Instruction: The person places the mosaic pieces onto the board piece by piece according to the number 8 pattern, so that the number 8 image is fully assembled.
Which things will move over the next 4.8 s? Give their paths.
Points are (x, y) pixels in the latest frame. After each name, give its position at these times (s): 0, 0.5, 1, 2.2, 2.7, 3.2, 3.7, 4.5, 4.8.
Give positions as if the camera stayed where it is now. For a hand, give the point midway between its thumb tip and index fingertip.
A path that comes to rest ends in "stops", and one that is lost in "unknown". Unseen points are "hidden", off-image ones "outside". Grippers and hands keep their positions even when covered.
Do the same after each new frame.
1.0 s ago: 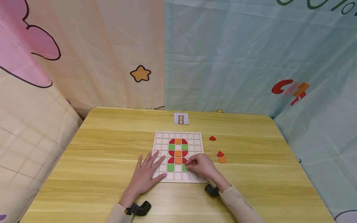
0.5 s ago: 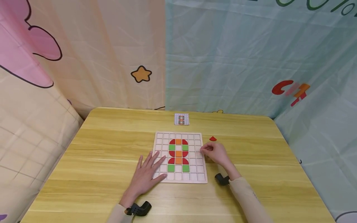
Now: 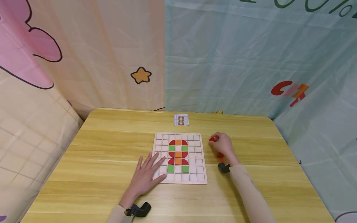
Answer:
red quarter-circle mosaic piece: (213, 139) (212, 140) (210, 142) (172, 173) (170, 176) stops
right hand: (209, 141) (210, 141) (209, 144) (171, 174) (170, 176) (171, 176) (178, 172) (223, 159) (222, 161)

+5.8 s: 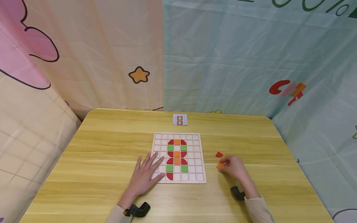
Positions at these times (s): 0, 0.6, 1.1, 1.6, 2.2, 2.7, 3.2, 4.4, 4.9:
orange square mosaic piece: (220, 166) (215, 168) (201, 165) (178, 175) stops
right hand: (219, 168) (215, 170) (201, 168) (178, 175) (176, 176) (182, 167) (206, 157) (217, 157) (215, 160)

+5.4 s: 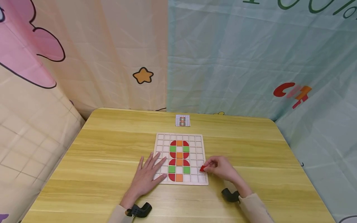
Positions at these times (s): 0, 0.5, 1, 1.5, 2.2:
red quarter-circle mosaic piece: (203, 168) (189, 178) (186, 178) stops
right hand: (204, 170) (190, 178) (186, 178) stops

